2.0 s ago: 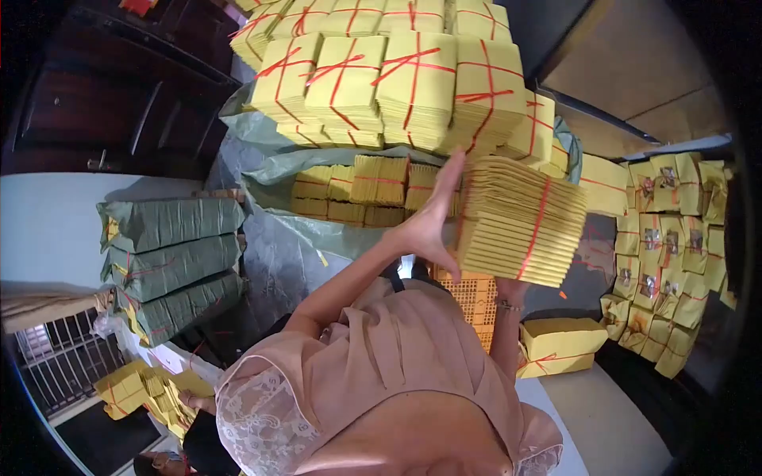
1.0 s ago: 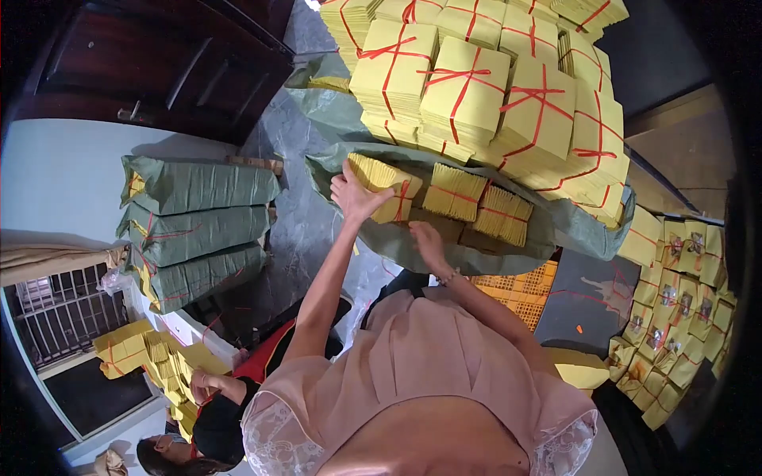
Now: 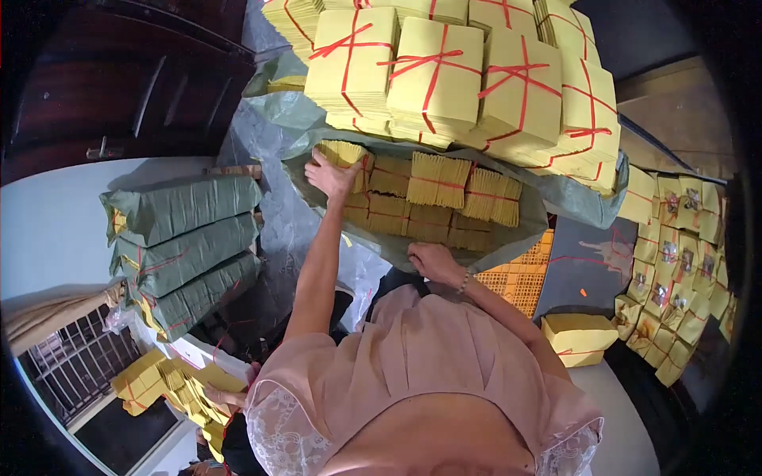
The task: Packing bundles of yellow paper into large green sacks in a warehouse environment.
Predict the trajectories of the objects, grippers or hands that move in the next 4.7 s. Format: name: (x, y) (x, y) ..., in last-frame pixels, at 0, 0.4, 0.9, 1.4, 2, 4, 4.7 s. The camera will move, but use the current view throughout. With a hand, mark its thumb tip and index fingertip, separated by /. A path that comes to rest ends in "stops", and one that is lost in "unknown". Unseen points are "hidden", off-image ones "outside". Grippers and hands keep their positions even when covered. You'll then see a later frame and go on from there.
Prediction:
yellow paper bundle tied with red ribbon: (592, 169) (592, 169) (592, 169) (590, 150) (571, 187) (403, 187) (390, 172)
left hand: (357, 166)/(315, 149) (357, 165)/(307, 153) (490, 215)/(485, 191) (567, 174)/(560, 174) (528, 194)/(531, 192) (363, 150)/(379, 145) (353, 147)/(372, 150)
right hand: (414, 260)/(415, 257) (419, 265)/(421, 262) (601, 194)/(602, 194) (601, 132)/(612, 122) (608, 169)/(606, 159) (428, 199)/(431, 192) (411, 186)/(423, 173)

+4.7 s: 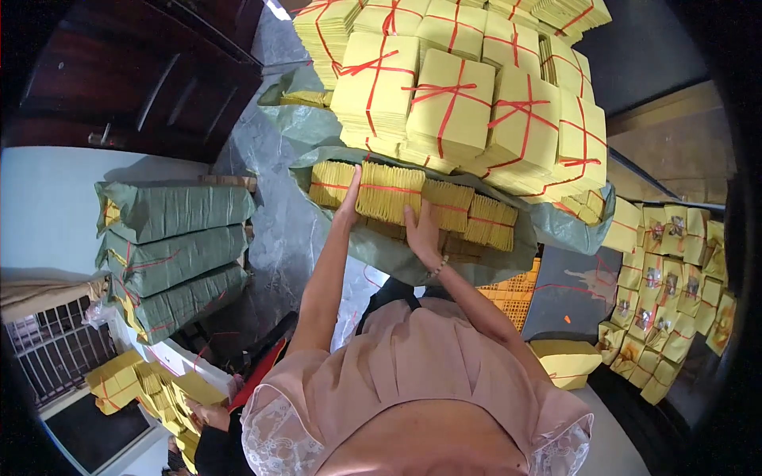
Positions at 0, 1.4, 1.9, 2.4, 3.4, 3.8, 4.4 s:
left hand: (357, 166)/(373, 171) (401, 200)/(367, 178) (409, 201)/(368, 171) (410, 203)/(369, 173) (373, 203)/(347, 201) (328, 202)/(344, 194) (331, 198)/(349, 188)
right hand: (410, 207)/(422, 195) (444, 265)/(449, 251) (453, 274)/(459, 268) (450, 274)/(455, 268) (395, 199)/(397, 187) (369, 176)/(376, 170) (377, 182)/(374, 173)

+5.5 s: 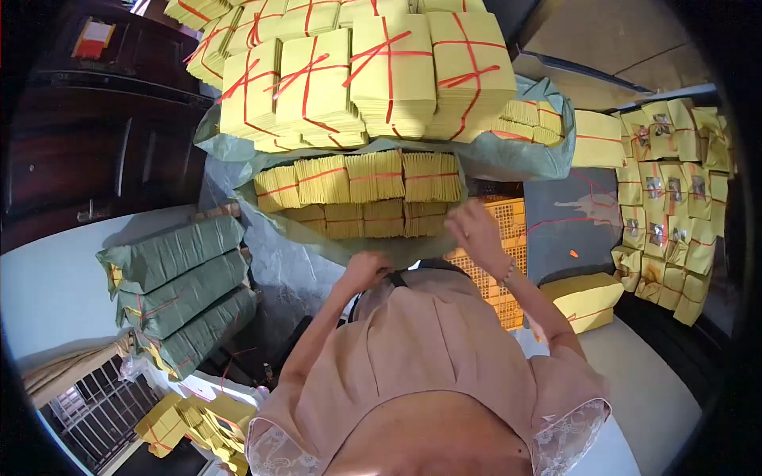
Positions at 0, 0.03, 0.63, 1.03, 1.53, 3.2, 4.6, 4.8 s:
yellow paper bundle tied with red ribbon: (472, 74) (472, 74) (472, 74) (472, 74) (472, 65) (417, 207) (373, 236) (377, 226)
large green woven sack: (354, 217) (354, 217) (348, 231) stops
left hand: (391, 273)/(390, 266) (392, 276)/(389, 271) (431, 221)/(430, 209) (450, 110)/(440, 110) (470, 113)/(457, 110) unknown
right hand: (448, 235)/(454, 225) (449, 223)/(457, 213) (502, 140)/(503, 138) (492, 6)/(478, 20) (514, 36)/(487, 51) (460, 167)/(438, 151) (395, 234)/(384, 210) (407, 221)/(384, 216)

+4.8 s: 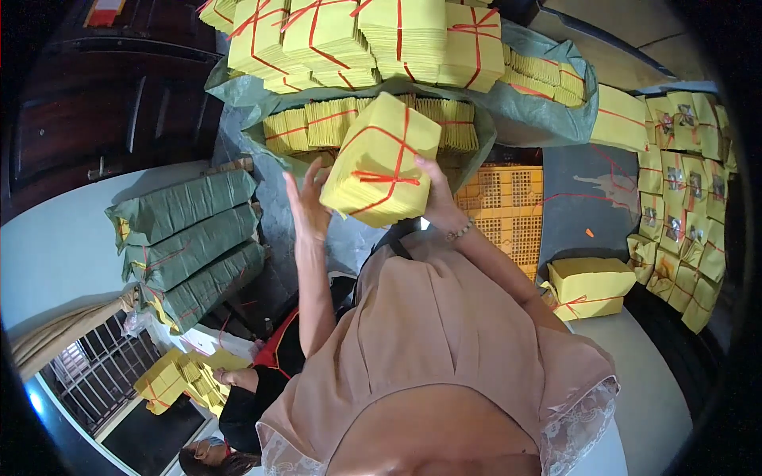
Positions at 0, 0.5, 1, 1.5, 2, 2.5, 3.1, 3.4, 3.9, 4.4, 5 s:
yellow paper bundle tied with red ribbon: (381, 161) (362, 157) (364, 159) (396, 177) (390, 172) (402, 170) (413, 178) (416, 180) (436, 176) stops
large green woven sack: (312, 162) (312, 162) (419, 164) (359, 159) (362, 165) (365, 164) stops
left hand: (286, 175)/(323, 163) (345, 188)/(336, 168) (348, 183)/(305, 159) (409, 211)/(356, 156) (410, 188)/(356, 148) (431, 186)/(378, 152) (420, 185)/(371, 164) (415, 180)/(396, 160) (436, 172)/(413, 159) (432, 182)/(424, 170) (407, 154)/(432, 160)
right hand: (413, 159)/(391, 156) (372, 176)/(406, 142) (428, 219)/(427, 205) (433, 240)/(434, 237) (434, 243)/(435, 242) (435, 244)/(438, 244) (437, 237)/(436, 228) (462, 175)/(478, 165) (477, 183)/(483, 176) (473, 180)/(482, 192) (477, 173)/(491, 188)

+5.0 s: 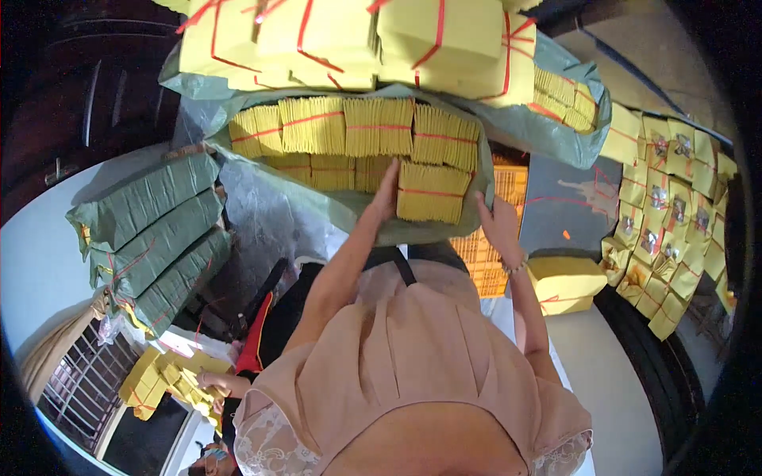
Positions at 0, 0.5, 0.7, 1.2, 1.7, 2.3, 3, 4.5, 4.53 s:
yellow paper bundle tied with red ribbon: (441, 38) (441, 38) (441, 38) (441, 17) (459, 105) (350, 193) (335, 205) (366, 183) (366, 183)
left hand: (396, 161)/(420, 165) (391, 158)/(381, 156) (396, 137)/(378, 129) (411, 70)/(409, 63) (444, 159)/(432, 106) (319, 219)/(284, 169) (348, 222)/(286, 185) (392, 188)/(337, 164) (391, 189)/(338, 163)
right hand: (475, 195)/(485, 209) (509, 141)/(519, 136) (516, 20)/(524, 11) outside (546, 105)/(564, 84) (425, 201)/(428, 181) (359, 265)/(348, 256) (382, 267)/(379, 260) (382, 266)/(379, 259)

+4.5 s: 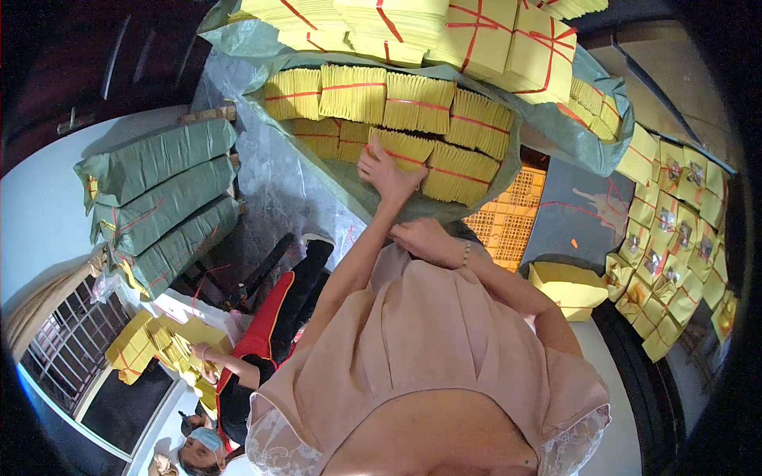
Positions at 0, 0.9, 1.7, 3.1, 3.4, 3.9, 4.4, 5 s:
yellow paper bundle tied with red ribbon: (389, 17) (389, 17) (414, 10) (310, 150) (331, 153) (329, 154) (334, 154) (339, 142)
large green woven sack: (386, 140) (389, 135) (389, 135) (394, 132) (393, 132) (397, 135) stops
left hand: (421, 167)/(373, 133) (417, 152)/(363, 131) (382, 29)/(394, 19) (316, 167)/(246, 154) (344, 169)/(278, 149) (342, 173)/(279, 153) (350, 168)/(290, 147) (350, 149)/(301, 132)
right hand: (403, 242)/(401, 235) (437, 169)/(448, 141) outside (338, 223)/(325, 214) (323, 228)/(315, 218) (326, 234)/(318, 222) (327, 234)/(321, 225) (346, 233)/(338, 224)

